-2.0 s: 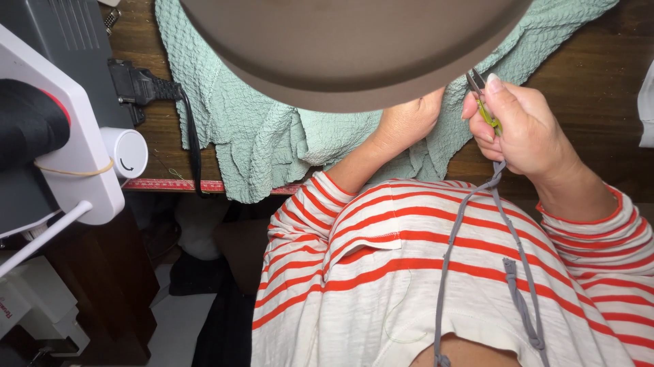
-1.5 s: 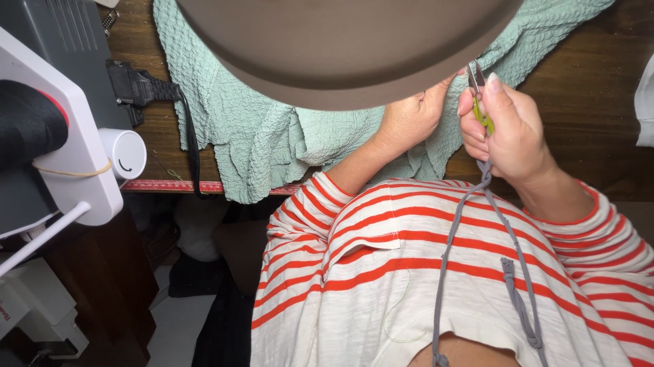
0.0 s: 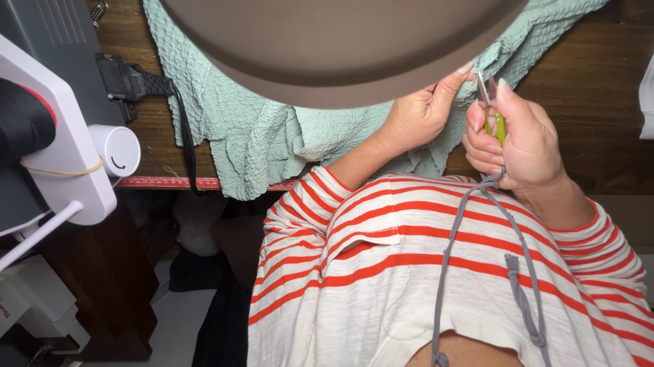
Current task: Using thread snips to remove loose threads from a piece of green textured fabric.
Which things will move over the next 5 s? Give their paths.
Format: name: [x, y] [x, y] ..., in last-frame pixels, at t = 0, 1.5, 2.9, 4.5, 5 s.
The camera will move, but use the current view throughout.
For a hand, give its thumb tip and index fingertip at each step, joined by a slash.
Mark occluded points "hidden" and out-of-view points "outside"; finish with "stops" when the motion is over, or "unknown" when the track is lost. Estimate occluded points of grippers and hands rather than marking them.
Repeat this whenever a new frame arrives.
green textured fabric: [307, 124] [327, 99] [329, 95] [454, 82] [432, 83]
yellow-green thread snips: [493, 110] [512, 86] [526, 103] hidden [520, 202]
left hand: [458, 78]/[474, 76] [464, 77]/[466, 97] [472, 79]/[463, 97] [457, 180]/[454, 165] [298, 76]/[270, 79]
right hand: [502, 80]/[479, 128] [470, 91]/[485, 70] [478, 80]/[494, 71] unknown

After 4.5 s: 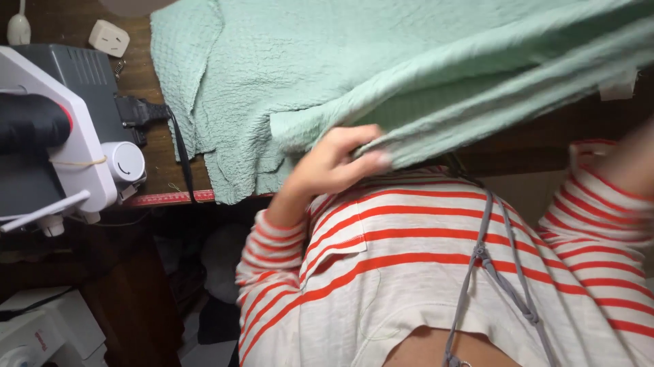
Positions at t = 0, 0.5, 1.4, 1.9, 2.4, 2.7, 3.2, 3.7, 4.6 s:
green textured fabric: [368, 76] [378, 93] [402, 81] [403, 90] [405, 96] [411, 93] [418, 76] [408, 75] [400, 72]
yellow-green thread snips: hidden [446, 167] [446, 167] [446, 167] [446, 167] [446, 167] [446, 167] [484, 94] [452, 34]
left hand: [391, 157]/[391, 147] [257, 97]/[235, 101] outside outside outside outside/[423, 3] outside/[401, 4] outside/[409, 11] outside/[412, 6]

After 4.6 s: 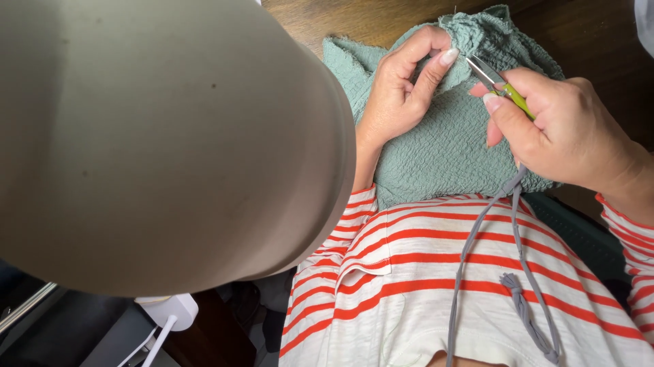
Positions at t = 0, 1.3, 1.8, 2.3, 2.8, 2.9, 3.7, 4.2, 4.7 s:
yellow-green thread snips: [506, 90] [481, 87] [485, 87] [483, 94] [481, 91] [481, 91] [472, 90] [488, 98] [484, 98]
left hand: [450, 52]/[450, 61] [444, 51]/[431, 15] [457, 62]/[455, 30] [455, 57]/[457, 28] [453, 58]/[458, 30] stops
right hand: [494, 100]/[482, 102] [468, 93]/[455, 90] [472, 91]/[460, 86] [501, 79]/[466, 101] [499, 73]/[466, 99] [497, 73]/[466, 101] [482, 69]/[462, 102] [498, 77]/[474, 109] [493, 76]/[470, 109]

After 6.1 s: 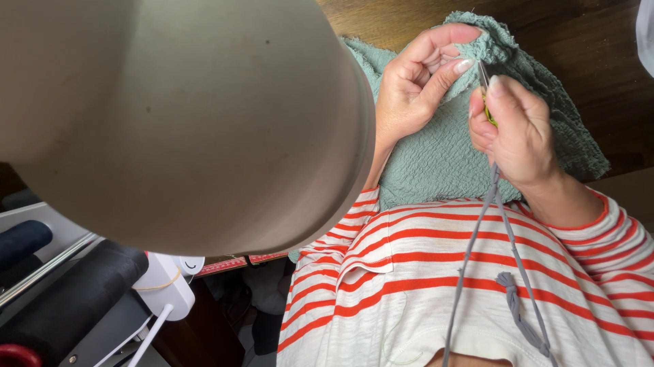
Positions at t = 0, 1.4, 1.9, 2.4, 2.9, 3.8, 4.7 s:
green textured fabric: [453, 133] [468, 141] [464, 138] [467, 131] [458, 134] stops
yellow-green thread snips: [488, 102] [530, 75] [532, 81] [560, 80] [499, 118] [497, 112] [500, 117]
left hand: [464, 64]/[473, 36] [473, 68]/[463, 83] [468, 69]/[468, 70] [465, 66]/[460, 79] stops
right hand: [498, 77]/[478, 113] [507, 63]/[511, 78] [511, 69]/[512, 78] [561, 83]/[529, 80] [515, 95]/[480, 128] stops

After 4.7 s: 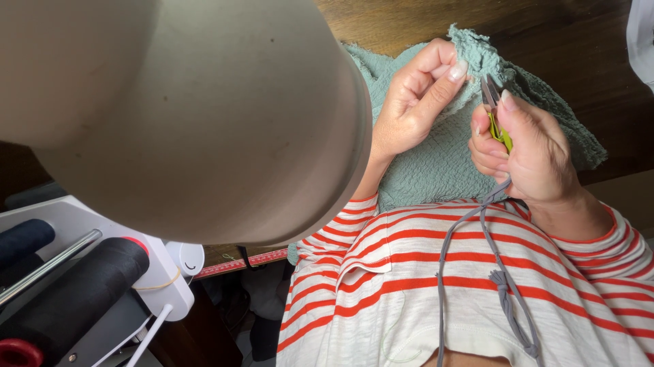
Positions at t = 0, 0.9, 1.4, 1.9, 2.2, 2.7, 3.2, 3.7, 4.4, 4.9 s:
green textured fabric: [452, 135] [455, 134] [456, 137] [464, 134] [465, 137] [471, 145] [468, 137] stops
yellow-green thread snips: [495, 118] [495, 120] [498, 117] [571, 80] [527, 67] [516, 79] [558, 66] [503, 121] stops
left hand: [461, 71]/[454, 83] [462, 69]/[454, 84] [468, 76]/[459, 91] [464, 72]/[458, 91] [463, 74]/[466, 86] [484, 82]/[461, 90] [472, 74]/[467, 93] stops
right hand: [504, 95]/[477, 131] [502, 101]/[480, 134] [504, 96]/[482, 135] [548, 91]/[531, 83] [493, 66]/[500, 78] [497, 70]/[502, 68] [538, 61]/[533, 69] [517, 104]/[486, 133] stops

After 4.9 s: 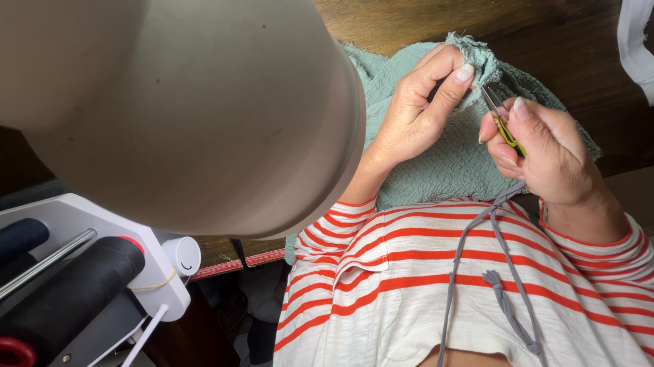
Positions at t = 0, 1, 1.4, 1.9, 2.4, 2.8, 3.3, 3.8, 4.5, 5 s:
green textured fabric: [462, 138] [459, 139] [463, 139] [461, 138] [463, 141] [452, 158] [473, 149] [466, 150] [428, 158] [417, 163]
yellow-green thread snips: [501, 122] [502, 123] [505, 126] [505, 126] [506, 125] [504, 124] [576, 77] [549, 88] [488, 177] [488, 173]
left hand: [467, 69]/[464, 94] [464, 74]/[457, 100] [469, 77]/[450, 97] [469, 74]/[451, 97] [476, 77]/[459, 99] [477, 73]/[477, 97] [486, 88]/[484, 109] [476, 91]/[461, 110] [431, 199]/[429, 190] [432, 175]/[425, 172]
right hand: [514, 103]/[485, 136] [514, 99]/[494, 144] [515, 99]/[485, 145] [516, 98]/[487, 145] [514, 96]/[485, 142] [524, 97]/[483, 139] [559, 85]/[532, 86] [522, 82]/[521, 88] [462, 165]/[462, 165] [465, 164]/[464, 164]

